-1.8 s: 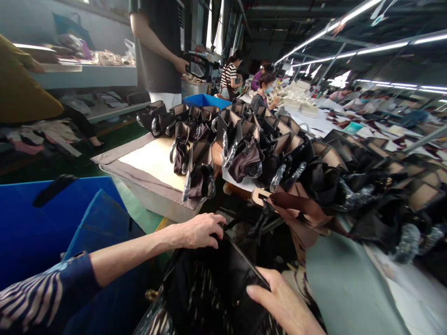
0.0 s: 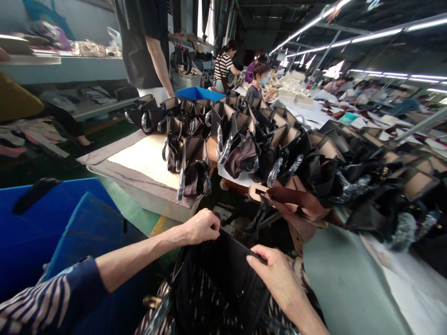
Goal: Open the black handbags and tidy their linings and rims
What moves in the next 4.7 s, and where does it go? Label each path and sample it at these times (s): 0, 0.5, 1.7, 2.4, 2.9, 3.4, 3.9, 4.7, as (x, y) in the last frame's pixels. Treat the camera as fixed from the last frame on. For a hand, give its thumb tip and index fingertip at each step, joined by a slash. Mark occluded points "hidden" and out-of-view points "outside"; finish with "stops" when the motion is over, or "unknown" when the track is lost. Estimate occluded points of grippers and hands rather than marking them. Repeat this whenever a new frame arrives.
black handbag with wrapped handles: (218, 284) (210, 287) (204, 282) (207, 285) (206, 284) (206, 286) (207, 288) (205, 282)
left hand: (216, 233)/(214, 238) (217, 234)/(217, 238) (201, 235)/(205, 235) (214, 247)/(211, 238) (210, 233)/(210, 236) (215, 236)/(213, 240) (213, 233)/(211, 238) (213, 234)/(215, 227)
right hand: (249, 255)/(249, 267) (235, 239)/(227, 238) (229, 237)/(233, 247) (229, 234)/(233, 244) (230, 235)/(233, 245) (230, 240)/(224, 234) (224, 237)/(223, 241) (221, 233)/(219, 238)

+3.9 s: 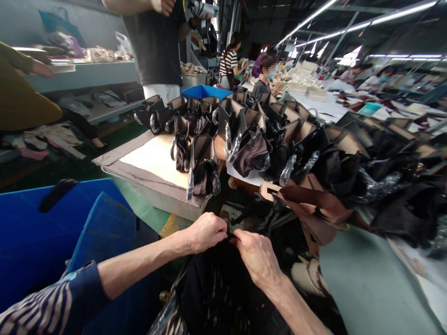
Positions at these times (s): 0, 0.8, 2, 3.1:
black handbag with wrapped handles: (220, 290) (218, 284) (222, 285) (231, 285)
left hand: (225, 234)/(223, 239) (224, 235)/(227, 228) (221, 235)/(221, 238) (222, 259)/(218, 231)
right hand: (236, 239)/(235, 242) (233, 234)/(231, 239) (233, 239)/(236, 245) (232, 227)/(235, 235)

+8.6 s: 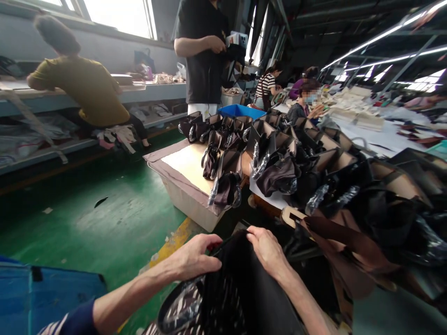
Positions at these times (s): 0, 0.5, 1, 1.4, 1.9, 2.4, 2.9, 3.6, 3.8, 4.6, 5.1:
black handbag with wrapped handles: (234, 287) (227, 275) (231, 270) (231, 275) (231, 277) (232, 282) (252, 247) (290, 288) (292, 294) (269, 304) (275, 319)
left hand: (218, 265)/(225, 253) (206, 250)/(218, 239) (212, 241)/(214, 246) (227, 242)/(226, 247) (234, 236)/(231, 242) (235, 239)/(235, 246) (233, 226)/(237, 221) (272, 241)/(260, 242) (273, 233)/(253, 242) (254, 252)/(237, 252) (254, 267)/(243, 271)
right hand: (250, 235)/(246, 239) (249, 240)/(244, 241) (243, 237)/(242, 245) (245, 239)/(243, 245) (243, 238)/(241, 245) (242, 242)/(237, 240) (271, 214)/(266, 216) (323, 259)/(311, 259) (322, 264)/(314, 271) (291, 271)/(287, 279) (288, 274)/(305, 289)

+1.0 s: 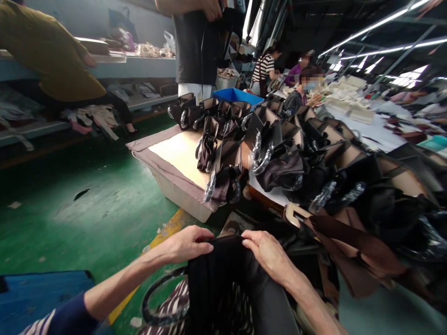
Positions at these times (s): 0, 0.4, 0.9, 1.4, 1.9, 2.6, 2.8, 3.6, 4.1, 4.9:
black handbag with wrapped handles: (234, 281) (234, 289) (234, 291) (236, 296) (260, 258) (314, 318) (316, 326) (286, 334) outside outside
left hand: (212, 250)/(213, 253) (230, 250)/(228, 255) (237, 242)/(233, 247) (238, 245)/(238, 252) (238, 235)/(242, 227) (294, 263)/(273, 257) (293, 251)/(263, 255) (265, 269)/(245, 268) (267, 289)/(254, 294) (270, 297)/(250, 294)
right hand: (246, 241)/(244, 249) (250, 245)/(246, 251) (247, 244)/(244, 251) (246, 249)/(239, 246) (281, 219)/(274, 220) (354, 283)/(334, 277) (352, 288)/(338, 291) (310, 291)/(304, 298) (305, 292)/(325, 310) (301, 299)/(322, 325)

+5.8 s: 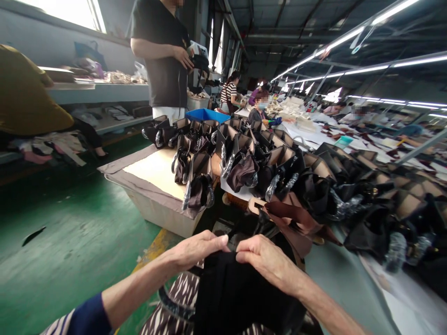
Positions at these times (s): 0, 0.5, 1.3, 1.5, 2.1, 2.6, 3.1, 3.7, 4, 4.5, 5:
black handbag with wrapped handles: (241, 293) (238, 295) (240, 288) (242, 269) (228, 267) (224, 288) (224, 289) (217, 290) (218, 291) (211, 296) (211, 295)
left hand: (227, 241)/(221, 263) (227, 259)/(226, 270) (235, 248)/(217, 251) (229, 226)/(215, 233) (219, 225)/(208, 231) (217, 242)/(203, 247) (218, 240)/(202, 247) (222, 258)/(211, 255) (222, 255)/(210, 255) (230, 260)/(222, 259) (228, 242)/(223, 252)
right hand: (239, 257)/(251, 270) (239, 256)/(253, 268) (239, 247)/(253, 260) (242, 230)/(251, 241) (247, 236)/(258, 248) (245, 243)/(248, 263) (233, 252)/(236, 261) (243, 236)/(243, 247) (246, 253)/(251, 262) (238, 250)/(241, 262) (244, 255)/(251, 263)

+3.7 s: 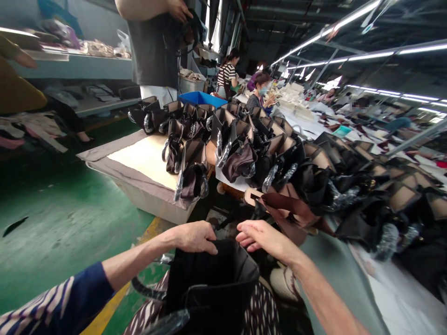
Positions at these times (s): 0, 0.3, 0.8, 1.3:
left hand: (217, 254)/(205, 252) (216, 252)/(204, 251) (226, 256)/(217, 255) (223, 237)/(217, 247)
right hand: (240, 231)/(240, 243) (242, 249)/(247, 257) (234, 245)/(237, 257) (240, 251)/(248, 259)

